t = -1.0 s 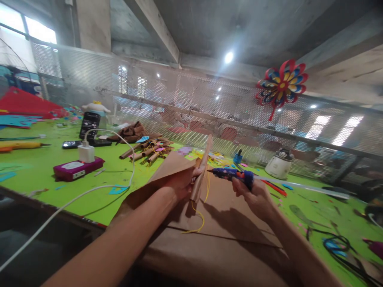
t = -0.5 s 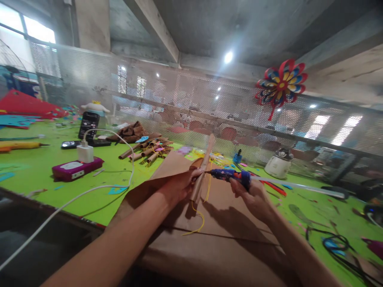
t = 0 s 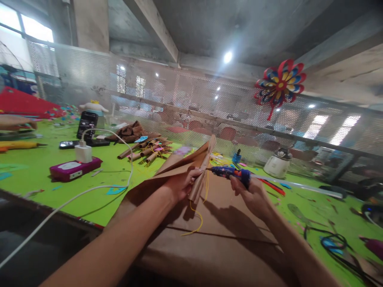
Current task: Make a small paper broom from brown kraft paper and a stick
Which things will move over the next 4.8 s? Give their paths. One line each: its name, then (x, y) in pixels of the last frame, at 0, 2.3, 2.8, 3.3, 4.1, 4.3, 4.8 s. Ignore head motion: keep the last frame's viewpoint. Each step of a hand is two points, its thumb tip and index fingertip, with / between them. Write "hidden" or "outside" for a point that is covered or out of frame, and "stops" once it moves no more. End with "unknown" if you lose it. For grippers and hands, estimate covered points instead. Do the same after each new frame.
folded brown paper broom with yellow string: (203, 170) (197, 166) (195, 168) (199, 167) (206, 165) stops
blue hot glue gun: (232, 173) (225, 181) (224, 186) (225, 181) (229, 178) (229, 178) (227, 181)
left hand: (205, 172)/(200, 174) (200, 167)/(200, 168) (198, 168)/(200, 169) unknown
right hand: (232, 179)/(235, 189) (226, 187)/(229, 197) (225, 193)/(229, 201) (225, 188)/(229, 196) (228, 183)/(231, 192) (228, 184)/(232, 194) (226, 187)/(230, 195)

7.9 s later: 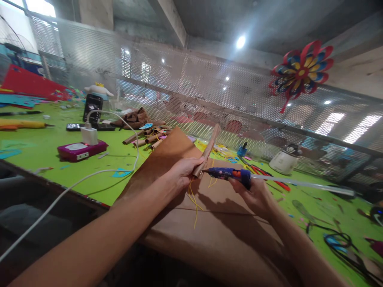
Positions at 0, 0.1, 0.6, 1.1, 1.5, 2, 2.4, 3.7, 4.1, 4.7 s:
folded brown paper broom with yellow string: (207, 152) (207, 152) (206, 153) (207, 154) (206, 151) (205, 152) (207, 152) (211, 155) (214, 160) (215, 161)
blue hot glue gun: (231, 175) (231, 177) (230, 174) (231, 176) (230, 179) (229, 176) (232, 175) (249, 162) (250, 164) (243, 167)
left hand: (205, 159)/(207, 162) (204, 159)/(206, 162) (205, 160)/(206, 163) (204, 161)/(205, 163) (204, 160)/(207, 162) (205, 159)/(208, 161) (206, 159)/(208, 161) (209, 162)/(208, 165) (210, 164)/(210, 168) (211, 167)/(213, 170)
right hand: (231, 181)/(235, 189) (230, 184)/(235, 191) (230, 181)/(234, 188) (230, 182)/(235, 191) (230, 185)/(234, 193) (229, 183)/(234, 190) (232, 181)/(237, 190) (247, 165)/(246, 177) (248, 167)/(244, 177) (240, 170)/(241, 182)

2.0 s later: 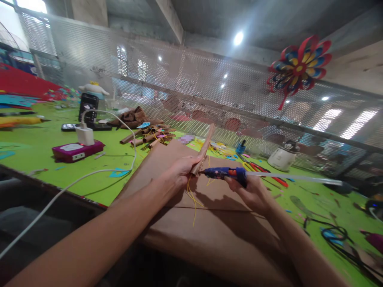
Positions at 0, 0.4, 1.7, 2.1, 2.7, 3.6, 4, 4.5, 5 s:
folded brown paper broom with yellow string: (203, 151) (205, 150) (209, 154) (212, 158) stops
blue hot glue gun: (227, 174) (230, 173) (249, 158) (254, 160) (247, 163) (243, 164) (242, 165) (245, 163) (247, 160)
left hand: (203, 157)/(206, 159) (204, 158)/(206, 159) (207, 160)/(207, 163) (208, 163)/(208, 166) stops
right hand: (228, 180)/(232, 188) (230, 179)/(235, 187) (245, 163)/(244, 175) (246, 165)/(242, 174) (238, 168)/(239, 180) (234, 170)/(236, 178) (233, 172)/(234, 179) (236, 170)/(237, 177) (240, 167)/(240, 174)

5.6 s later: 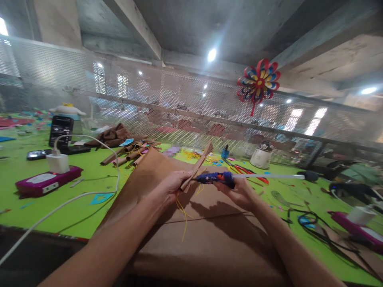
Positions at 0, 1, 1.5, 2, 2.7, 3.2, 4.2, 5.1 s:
folded brown paper broom with yellow string: (197, 167) (196, 165) (206, 169) (209, 197) (212, 204) (217, 213) (217, 215) (213, 215)
blue hot glue gun: (218, 178) (229, 179) (233, 180) (240, 183) stops
left hand: (195, 174)/(197, 177) (194, 174)/(193, 176) (202, 177)/(197, 182) (211, 199)/(203, 203) (205, 204)/(206, 205) (207, 209)/(204, 214) (199, 212)/(199, 217) (199, 210)/(199, 217)

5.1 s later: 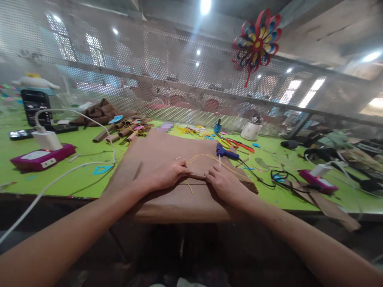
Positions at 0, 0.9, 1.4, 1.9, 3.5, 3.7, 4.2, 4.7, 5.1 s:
folded brown paper broom with yellow string: (202, 177) (200, 177) (195, 176) (198, 176) (197, 175) (193, 175) (195, 175) (199, 175) (201, 176)
left hand: (190, 174)/(190, 179) (189, 176)/(192, 177) (184, 172)/(185, 172) (197, 174)/(195, 176) (188, 174)/(188, 178) (187, 175)/(188, 178) (185, 174)/(185, 179) unknown
right hand: (209, 181)/(207, 179) (204, 186)/(196, 177) (204, 185)/(195, 175) (203, 184)/(194, 172) (200, 181)/(201, 178) (192, 177)/(195, 177) (199, 177)/(200, 177) (199, 177)/(198, 177) (206, 177)/(204, 182)

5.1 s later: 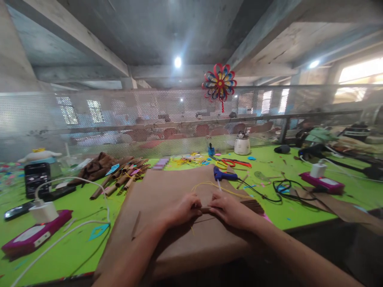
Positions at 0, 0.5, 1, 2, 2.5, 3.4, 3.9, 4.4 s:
folded brown paper broom with yellow string: (205, 210) (207, 209) (208, 209) (194, 187) (184, 174) (175, 173) (177, 173) (182, 176)
left hand: (201, 213)/(200, 214) (201, 208)/(198, 216) (207, 210)/(208, 213) (197, 188)/(194, 199) (184, 181)/(188, 181) (177, 176)/(177, 178) (179, 178)/(182, 177) (185, 177)/(187, 179)
right hand: (210, 210)/(211, 216) (211, 211)/(212, 216) (212, 210)/(213, 213) (199, 177)/(200, 178) (196, 179)/(199, 187) (187, 206)/(187, 209) (219, 174)/(218, 177) (220, 178)/(220, 175)

